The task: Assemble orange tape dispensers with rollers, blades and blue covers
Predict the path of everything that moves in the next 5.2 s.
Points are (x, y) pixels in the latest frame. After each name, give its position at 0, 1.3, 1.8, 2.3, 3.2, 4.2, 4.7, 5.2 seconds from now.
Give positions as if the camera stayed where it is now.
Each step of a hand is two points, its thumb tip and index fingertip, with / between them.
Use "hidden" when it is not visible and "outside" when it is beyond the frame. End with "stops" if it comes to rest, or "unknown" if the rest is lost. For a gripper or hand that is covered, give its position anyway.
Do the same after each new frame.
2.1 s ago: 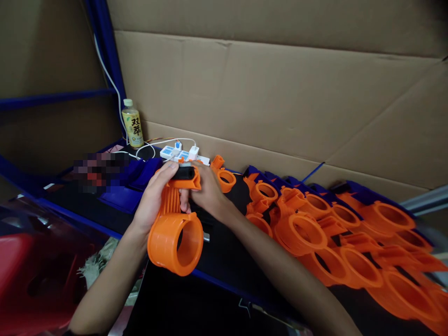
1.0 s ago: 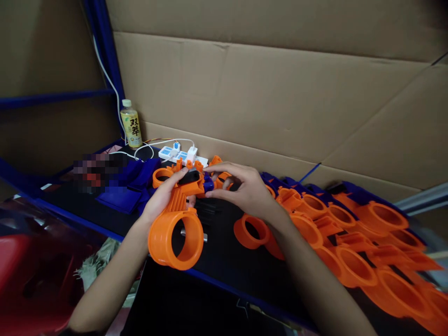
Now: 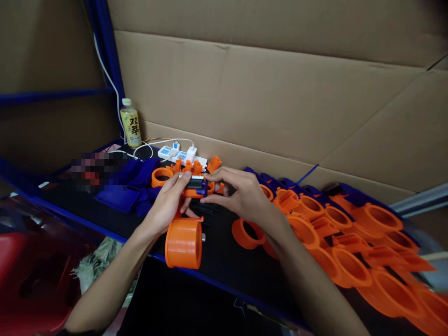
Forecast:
orange tape dispenser body: (184, 229) (191, 234) (195, 235) (191, 237) (187, 225) (190, 254) (197, 226) (201, 207)
small blue side cap: (204, 189) (211, 192) (213, 192) (210, 199) (194, 188) (200, 213) (178, 190) (167, 180)
long blue cover: hidden hidden hidden hidden hidden hidden (168, 135) (214, 154)
left hand: (195, 171)/(193, 182) (206, 192)/(200, 184) (207, 193)/(204, 182) (206, 199)/(204, 184) (208, 189)/(204, 188) (216, 213)/(223, 206) (183, 184)/(200, 172) (177, 169)/(186, 161)
right hand: (202, 200)/(205, 181) (210, 203)/(215, 184) (211, 203)/(214, 182) (212, 207)/(217, 192) (212, 182)/(210, 164) (149, 174)/(144, 179) (173, 143)/(179, 139) (223, 174)/(224, 132)

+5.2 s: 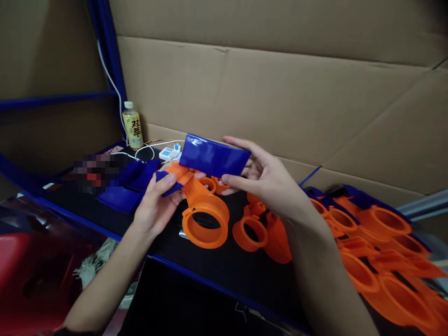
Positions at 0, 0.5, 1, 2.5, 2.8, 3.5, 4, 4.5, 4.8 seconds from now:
orange tape dispenser body: hidden (201, 205) (200, 202) hidden (197, 197) (242, 182) (236, 186) stops
small blue side cap: (167, 182) (169, 179) (167, 175) (179, 196) (162, 176) (236, 161) (229, 168) stops
long blue cover: (214, 156) (215, 164) (205, 177) (206, 198) (187, 175) (244, 166) hidden hidden hidden
orange tape dispenser body: (223, 188) (223, 188) (223, 188) (223, 188) (223, 188) (223, 188) (223, 188) (218, 175) (217, 156)
left hand: (176, 171)/(186, 163) (179, 169)/(182, 161) (175, 166)/(179, 160) (195, 195)/(181, 164) (177, 167)/(170, 162) (205, 186)/(211, 181) (209, 191)/(217, 190) (207, 191)/(216, 191) (194, 176)/(200, 171)
right hand: (222, 175)/(223, 134) (213, 180)/(216, 149) (209, 186)/(204, 164) (202, 179)/(204, 183) (189, 211)/(185, 169) (237, 179)/(245, 174) (230, 181)/(238, 178) (224, 184)/(222, 182) (224, 176)/(220, 174)

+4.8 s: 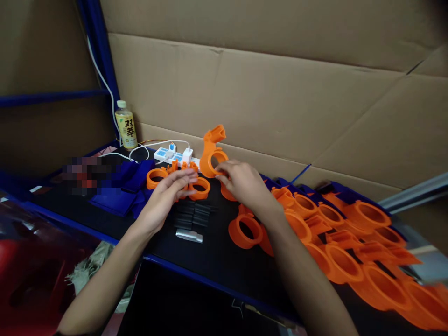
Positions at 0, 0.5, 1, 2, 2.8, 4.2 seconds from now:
orange tape dispenser body: (213, 156) (170, 190) (151, 182) (165, 196) (162, 196) (167, 199)
serrated metal blade: hidden hidden hidden hidden (190, 222) (173, 158)
left hand: (190, 175)/(196, 170) (167, 159)/(171, 158) (139, 150)/(144, 150) (170, 161)/(174, 163) (171, 161)/(174, 163) (171, 163)/(176, 170)
right hand: (219, 175)/(215, 173) (193, 215)/(191, 212) (189, 230)/(193, 232) (196, 229)/(195, 235) (204, 220)/(201, 222) (205, 205)/(203, 200)

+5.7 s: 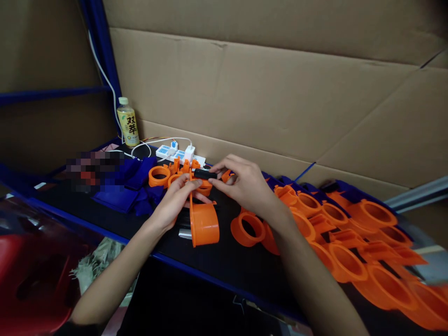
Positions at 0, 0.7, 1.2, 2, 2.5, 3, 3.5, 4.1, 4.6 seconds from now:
orange tape dispenser body: (202, 213) (198, 214) (193, 210) (195, 248) (188, 230) (187, 212) (186, 218) (194, 219) (193, 219)
serrated metal blade: hidden (194, 170) (188, 164) (218, 185) (195, 169) (179, 161) (183, 163) (183, 166) (184, 167)
black roller: (204, 175) (193, 175) (190, 169) (216, 193) (194, 176) (180, 167) (184, 169) (184, 173) (184, 173)
small blue side cap: hidden hidden hidden hidden (188, 159) (196, 163) (197, 172) (199, 175) (199, 177)
left hand: (205, 180)/(203, 181) (202, 179)/(199, 174) (191, 168)/(201, 176) (208, 188)/(213, 185) (190, 174)/(206, 192) (181, 165)/(196, 175) (186, 167)/(191, 188) (190, 171)/(191, 171) (195, 175)/(194, 174)
right hand: (213, 177)/(211, 174) (204, 176)/(196, 176) (211, 172)/(198, 166) (166, 189)/(150, 194) (191, 156)/(188, 154) (198, 170)/(190, 150) (201, 180)/(192, 163) (207, 180)/(196, 170) (206, 180)/(195, 170)

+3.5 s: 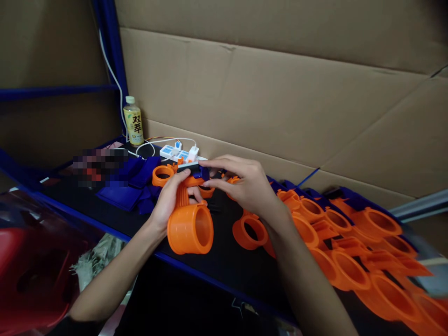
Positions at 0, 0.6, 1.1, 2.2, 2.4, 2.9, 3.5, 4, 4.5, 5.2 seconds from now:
orange tape dispenser body: (190, 218) (198, 220) (197, 220) (171, 203) (175, 222) (179, 225) (176, 187) (192, 196) (199, 199) (197, 198)
black roller: (189, 170) (189, 174) (189, 174) (164, 165) (176, 176) (184, 179) hidden hidden hidden hidden
small blue side cap: (203, 174) (205, 176) (204, 178) (176, 169) (187, 184) (194, 190) (156, 156) (170, 162) (178, 167) (177, 166)
long blue cover: hidden hidden hidden hidden hidden hidden (175, 148) (193, 164) (199, 171) (199, 171)
left hand: (191, 167)/(196, 189) (195, 172)/(196, 172) (201, 176)/(199, 175) (185, 171)/(184, 170) (193, 182)/(192, 180) (201, 189)/(204, 184) (159, 151)/(164, 150) (176, 158)/(179, 156) (183, 162)/(182, 159) (182, 163)/(181, 160)
right hand: (206, 181)/(198, 164) (212, 182)/(202, 171) (212, 181)/(201, 171) (187, 156)/(181, 137) (175, 144)/(172, 149) unknown

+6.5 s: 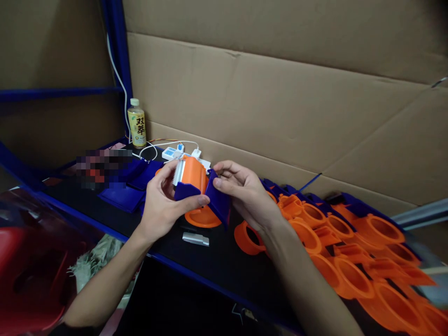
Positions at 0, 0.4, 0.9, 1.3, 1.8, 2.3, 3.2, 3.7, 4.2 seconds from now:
orange tape dispenser body: (197, 193) (196, 193) (195, 195) (195, 195) (192, 189) (228, 177) (224, 179) (217, 186) (218, 186)
serrated metal blade: (178, 172) (179, 187) (181, 190) (180, 189) hidden hidden hidden hidden hidden
small blue side cap: (187, 192) (188, 211) (188, 215) (187, 212) (163, 167) (222, 153) (219, 160) (216, 169) (216, 169)
long blue cover: (218, 197) (218, 202) (214, 205) (214, 206) (191, 169) (235, 162) (230, 168) (230, 172) (230, 172)
orange tape dispenser body: (206, 184) (206, 184) (206, 184) (206, 184) (206, 184) (206, 184) (203, 169) (191, 161) (192, 169)
left hand: (211, 197)/(194, 168) (212, 223)/(199, 169) (209, 228)/(204, 174) (207, 223)/(203, 175) (178, 161)/(173, 161) (209, 197)/(220, 187) (195, 182)/(200, 177) (179, 176)/(184, 169) (179, 180)/(186, 174)
right hand: (211, 180)/(213, 169) (211, 186)/(217, 176) (210, 188)/(215, 182) (209, 186)/(211, 182) (191, 212)/(192, 161) (223, 175)/(233, 162) (219, 169)/(228, 168) (209, 183)/(224, 181) (213, 191)/(224, 177)

